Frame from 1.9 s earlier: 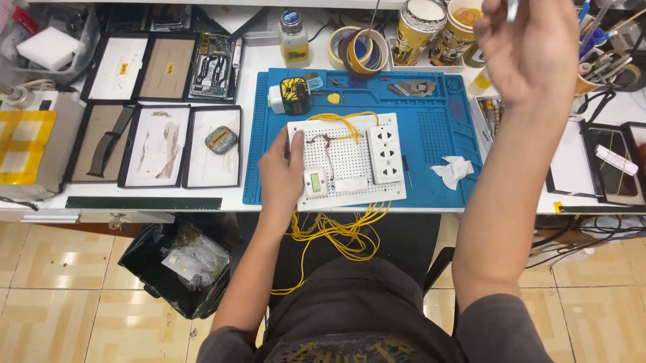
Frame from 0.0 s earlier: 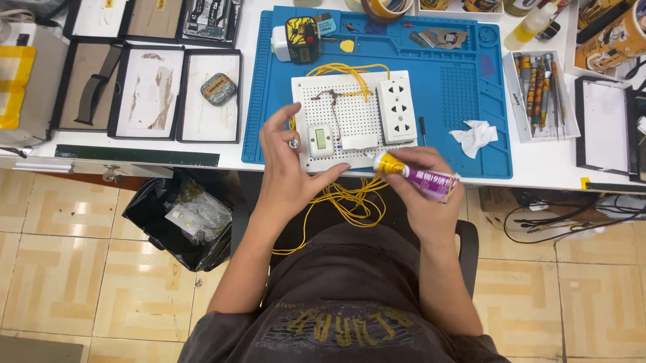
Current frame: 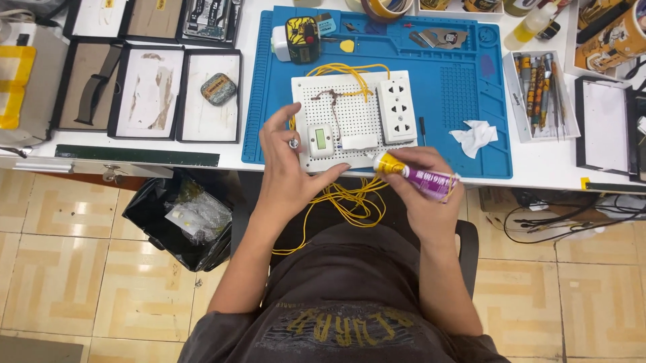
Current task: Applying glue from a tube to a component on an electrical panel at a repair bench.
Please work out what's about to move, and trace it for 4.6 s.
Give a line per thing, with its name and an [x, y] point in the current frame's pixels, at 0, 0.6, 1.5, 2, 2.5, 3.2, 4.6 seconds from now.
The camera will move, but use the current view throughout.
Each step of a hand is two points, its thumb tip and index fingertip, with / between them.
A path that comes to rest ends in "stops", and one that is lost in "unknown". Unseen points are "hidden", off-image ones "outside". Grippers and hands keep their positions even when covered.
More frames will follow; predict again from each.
purple and yellow glue tube: [416, 175] [454, 113] [438, 150] [423, 146] [417, 143] [410, 149] [415, 155]
small silver glue tube cap: [294, 144] [262, 99] [255, 129] [257, 134] [256, 137] stops
left hand: [344, 162]/[298, 148] [301, 101]/[275, 102] [289, 117]/[271, 129] [291, 120]/[272, 132] stops
right hand: [396, 167]/[409, 151] [433, 105]/[443, 99] [423, 140]/[441, 138] [404, 129]/[421, 128] [400, 125]/[414, 125] [395, 129]/[410, 130] [399, 136]/[414, 137]

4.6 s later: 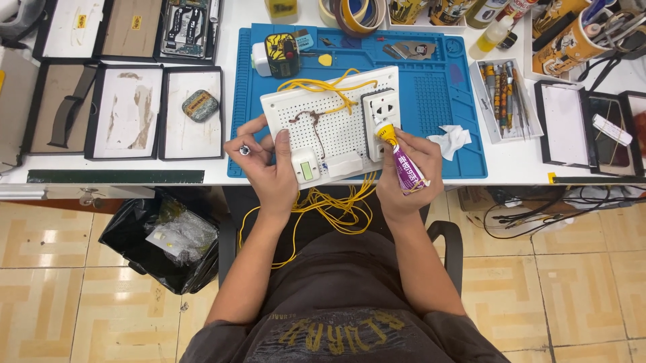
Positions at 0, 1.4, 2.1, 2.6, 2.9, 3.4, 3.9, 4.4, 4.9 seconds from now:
purple and yellow glue tube: [402, 159] [413, 166] [407, 173] [406, 175] [411, 173] [422, 167] [426, 167] [420, 168] [419, 173]
right hand: [386, 142]/[400, 143] [395, 149]/[409, 150] [390, 155]/[404, 157] [390, 158]/[403, 160] [396, 155]/[409, 156] [407, 150]/[419, 151] [410, 151]/[425, 150] [404, 152]/[417, 153] [403, 156]/[416, 157]

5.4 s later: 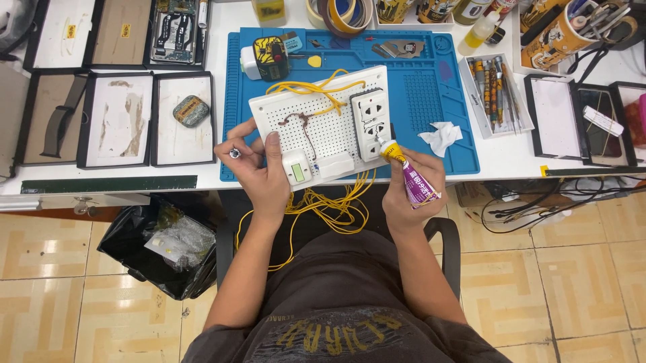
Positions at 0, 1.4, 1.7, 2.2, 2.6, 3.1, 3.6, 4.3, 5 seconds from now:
purple and yellow glue tube: [410, 173] [401, 175] [406, 176] [414, 173] [418, 171] [422, 170] [422, 166] [422, 161] [458, 143]
right hand: [393, 159]/[406, 159] [384, 160]/[396, 161] [388, 161]/[401, 161] [398, 159]/[411, 160] [403, 157]/[414, 159] [406, 157]/[419, 157] [405, 153]/[420, 154] [405, 147]/[419, 149] [436, 131]/[447, 135]

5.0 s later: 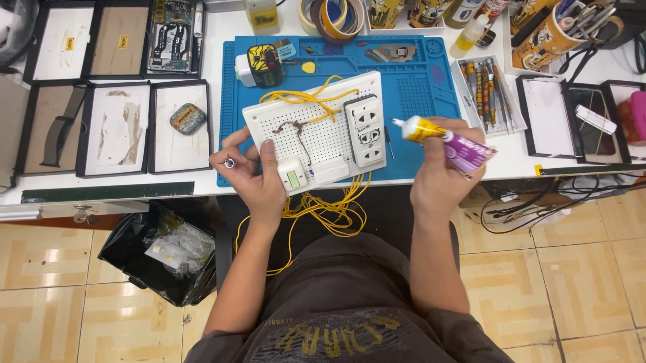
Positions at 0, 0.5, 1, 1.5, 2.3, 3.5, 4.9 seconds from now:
purple and yellow glue tube: [448, 143] [411, 146] [409, 146] [414, 144] [411, 145] [421, 141] [424, 149]
right hand: [426, 132]/[437, 136] [391, 134]/[404, 129] [388, 133]/[404, 129] [394, 131]/[408, 129] [393, 130]/[404, 130] [401, 128]/[413, 127] [406, 134]/[419, 133]

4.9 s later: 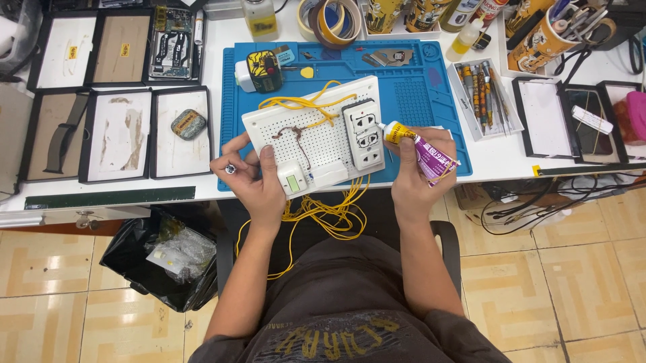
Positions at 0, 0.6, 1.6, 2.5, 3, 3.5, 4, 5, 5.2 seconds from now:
purple and yellow glue tube: [421, 151] [417, 155] [406, 160] [401, 156] [405, 156] [402, 153] [402, 152] [411, 147] [412, 147]
right hand: [403, 137]/[415, 136] [399, 141]/[411, 138] [386, 144]/[396, 142] [383, 141]/[392, 139] [385, 142]/[395, 140] [380, 140]/[392, 137] [382, 137]/[393, 134] [391, 133]/[405, 130] [394, 134]/[407, 133]

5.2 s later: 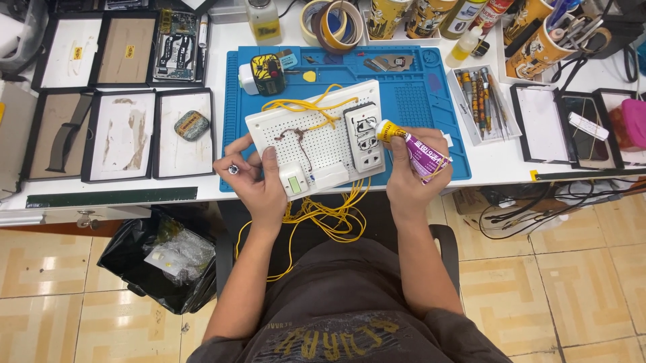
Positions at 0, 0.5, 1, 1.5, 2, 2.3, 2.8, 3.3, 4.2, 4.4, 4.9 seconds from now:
purple and yellow glue tube: [414, 149] [413, 153] [415, 156] [427, 176] [407, 194] [401, 192] [403, 189] [406, 189] [409, 187] stops
right hand: [396, 136]/[409, 135] [396, 141]/[408, 138] [400, 144]/[412, 144] [413, 165]/[421, 166] [391, 180]/[400, 181] [387, 178]/[395, 178] [387, 175]/[396, 176] [391, 175]/[400, 177] [396, 172]/[406, 176] stops

